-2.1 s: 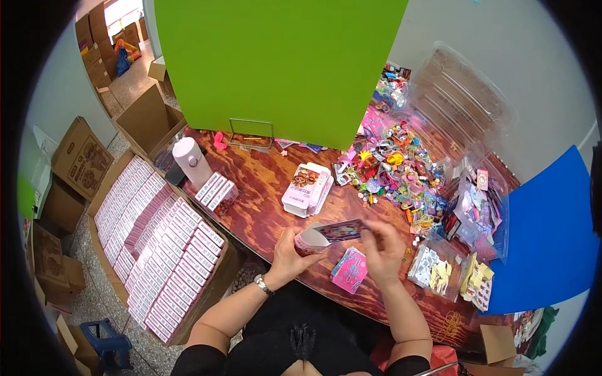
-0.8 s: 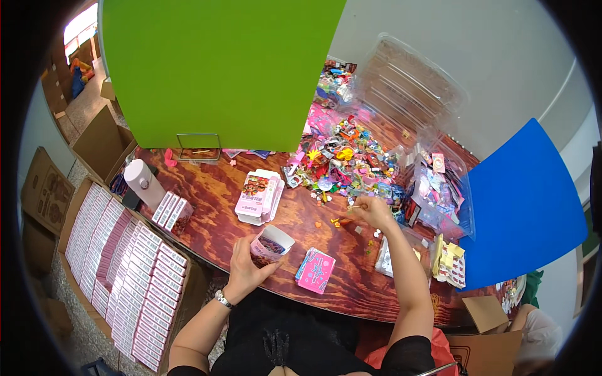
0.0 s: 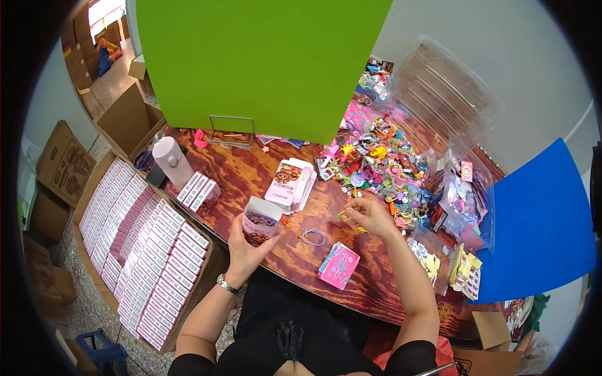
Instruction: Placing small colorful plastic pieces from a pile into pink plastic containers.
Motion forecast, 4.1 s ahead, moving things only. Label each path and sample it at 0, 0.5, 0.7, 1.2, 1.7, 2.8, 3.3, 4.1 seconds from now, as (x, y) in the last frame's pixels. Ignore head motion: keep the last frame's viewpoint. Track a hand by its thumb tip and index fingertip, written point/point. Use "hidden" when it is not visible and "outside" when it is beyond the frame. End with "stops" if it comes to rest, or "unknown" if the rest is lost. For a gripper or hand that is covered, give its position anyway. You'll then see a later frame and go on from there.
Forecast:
pink printed carton: (261, 222) (258, 222) (254, 223) (266, 228) (282, 236) (294, 235) (299, 236) (300, 239)
dark patterned card: (261, 220) (259, 219) (255, 221) (266, 225) hidden (295, 233) (300, 235) (301, 238)
small yellow plastic trinket: (342, 214) hidden hidden hidden (292, 235) hidden hidden hidden
small yellow sticker sheet: hidden hidden hidden hidden hidden hidden (428, 261) (416, 256)
left hand: (278, 239)/(252, 213) (275, 237)/(249, 215) (272, 238)/(246, 216) (278, 244)/(254, 221) (293, 251)/(274, 224) (302, 256)/(291, 222) (306, 257)/(294, 223) (307, 259)/(296, 224)
right hand: (347, 211)/(345, 212) (316, 213)/(313, 206) (283, 223)/(285, 216) (303, 218)/(301, 212) (295, 231)/(287, 223) (437, 247)/(438, 243) (430, 264)/(433, 256) (411, 257)/(416, 255)

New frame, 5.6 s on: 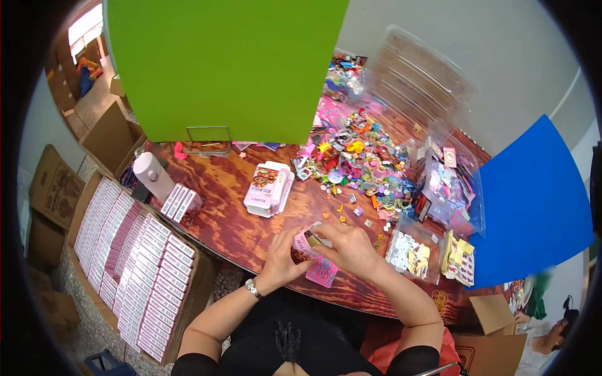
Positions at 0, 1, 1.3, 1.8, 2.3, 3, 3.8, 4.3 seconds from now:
pink printed carton: (305, 244) (294, 251) (292, 247) (293, 245) (289, 245) (195, 204) stops
pink printed carton: (263, 187) (263, 187) (263, 187) (263, 187) (263, 187) (266, 186) (242, 214) (250, 225)
left hand: (313, 260)/(300, 226) (308, 267)/(288, 228) (306, 263)/(283, 220) (303, 260)/(272, 217) (298, 260)/(268, 219) (203, 213)/(197, 195) (254, 229)/(230, 205) (274, 238)/(242, 216)
right hand: (319, 248)/(318, 232) (310, 250)/(306, 240) (306, 248)/(303, 237) (307, 249)/(302, 237) (301, 255)/(296, 241) (269, 211)/(267, 193) (276, 253)/(265, 244) (271, 238)/(267, 225)

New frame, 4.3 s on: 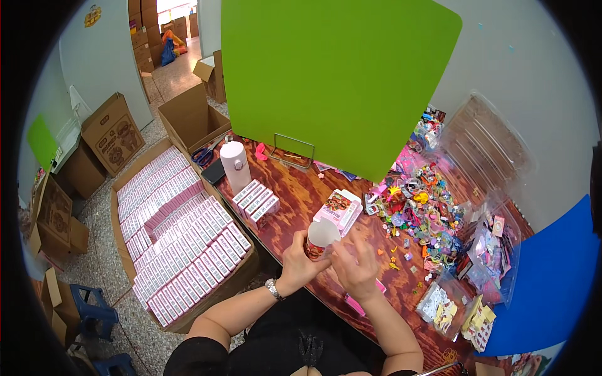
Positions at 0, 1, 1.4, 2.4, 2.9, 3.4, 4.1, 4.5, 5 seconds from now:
pink printed carton: (320, 240) (330, 253) (329, 253) (350, 256) (331, 265) (336, 266) (339, 266) stops
pink card with blue lettering: (362, 301) (362, 301) (362, 301) (362, 301) (367, 293) (369, 289) (362, 263) (357, 261) hidden
left hand: (333, 258)/(311, 229) (330, 268)/(331, 244) (330, 268)/(324, 233) (335, 286)/(324, 235) (335, 281)/(330, 251) (339, 286)/(333, 255) stops
right hand: (333, 257)/(336, 244) (343, 249)/(340, 245) (334, 255)/(335, 247) (365, 253)/(367, 239) (370, 288)/(381, 271) (379, 281)/(381, 279) (381, 266)/(383, 263) (351, 278)/(350, 266) (429, 263)/(430, 260)

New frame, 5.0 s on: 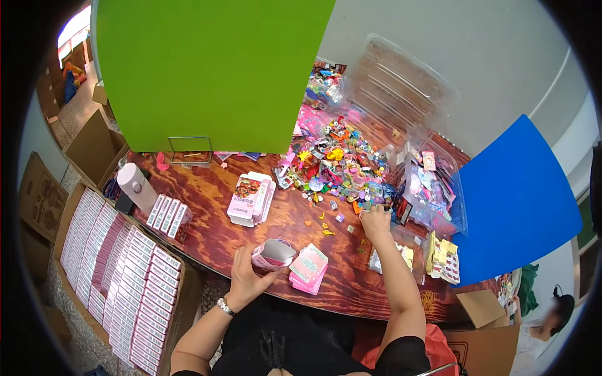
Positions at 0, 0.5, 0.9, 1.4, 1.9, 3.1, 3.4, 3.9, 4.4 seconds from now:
pink printed carton: (272, 255) (273, 255) (272, 251) (274, 242) (270, 244) (266, 245) (262, 246) (267, 245) (268, 243)
yellow and pink plastic rings: hidden hidden hidden (302, 225) (277, 228) (264, 236) (268, 231) (266, 243) (266, 240)
left hand: (276, 270)/(259, 246) (279, 271)/(260, 246) (281, 268)/(260, 241) (282, 262)/(261, 235) (278, 262)/(257, 238) (273, 266)/(252, 227) (272, 266)/(256, 232) (280, 261)/(259, 226) (274, 262)/(252, 228)
right hand: (365, 216)/(365, 212) (339, 213)/(341, 204) (344, 221)/(348, 209) (323, 216)/(317, 209) (296, 231)/(287, 221) (291, 228)/(280, 221) (296, 221)/(287, 213) (282, 242)/(271, 231) (319, 226)/(311, 214)

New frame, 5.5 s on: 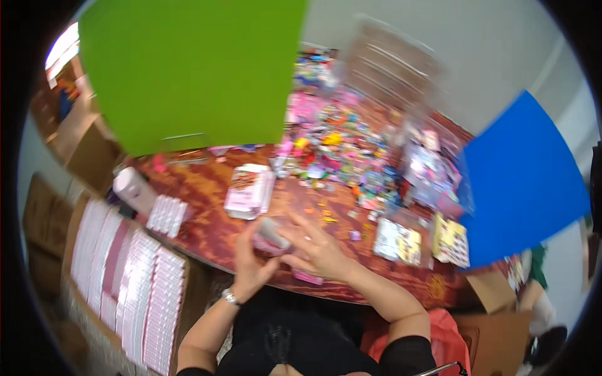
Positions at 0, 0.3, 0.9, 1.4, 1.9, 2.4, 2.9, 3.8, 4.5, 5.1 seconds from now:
pink printed carton: (270, 239) (268, 239) (272, 240) (273, 242) (278, 241) (290, 241) (277, 242) (277, 250) stops
small yellow sticker sheet: hidden hidden (407, 233) (386, 237) (395, 225) (296, 234) (279, 237) hidden hidden hidden
left hand: (280, 256)/(255, 225) (275, 255)/(256, 224) (278, 258)/(260, 226) (279, 259)/(262, 227) (286, 259)/(266, 226) (296, 255)/(283, 226) (295, 258)/(270, 228) (292, 264)/(262, 225) (291, 267)/(257, 225) (294, 262)/(255, 225)
right hand: (288, 256)/(284, 228) (396, 219)/(398, 209) (409, 231)/(407, 224) (383, 240)/(383, 236) (394, 228)/(395, 227) (305, 240)/(298, 225) (297, 250)/(295, 238) (288, 251)/(285, 242) (288, 252)/(284, 243) (293, 248)/(288, 234)

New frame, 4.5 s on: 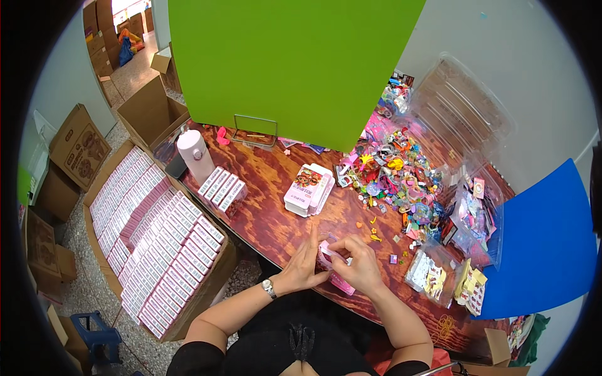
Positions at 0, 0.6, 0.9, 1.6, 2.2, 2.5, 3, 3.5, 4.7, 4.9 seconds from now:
pink printed carton: (326, 254) (328, 250) (328, 251) (308, 252) (276, 231) (261, 220) (237, 202) stops
pink printed carton: (305, 188) (305, 188) (305, 188) (305, 188) (302, 190) (302, 205) (294, 219) (307, 229) (309, 236) (309, 237)
left hand: (329, 271)/(313, 224) (332, 268)/(310, 223) (334, 269)/(309, 223) (314, 259)/(297, 217) (253, 201)/(258, 176) (264, 206)/(262, 174) (311, 235)/(284, 205) (312, 243)/(300, 214) (310, 252)/(294, 214) (310, 254)/(296, 216)
right hand: (334, 257)/(333, 247) (339, 254)/(338, 241) (339, 256)/(339, 241) (310, 249)/(307, 231) (305, 216)/(303, 202) (312, 223)/(310, 208) (307, 263)/(298, 253) (313, 243)/(314, 228) (317, 250)/(315, 236) (314, 254)/(314, 236)

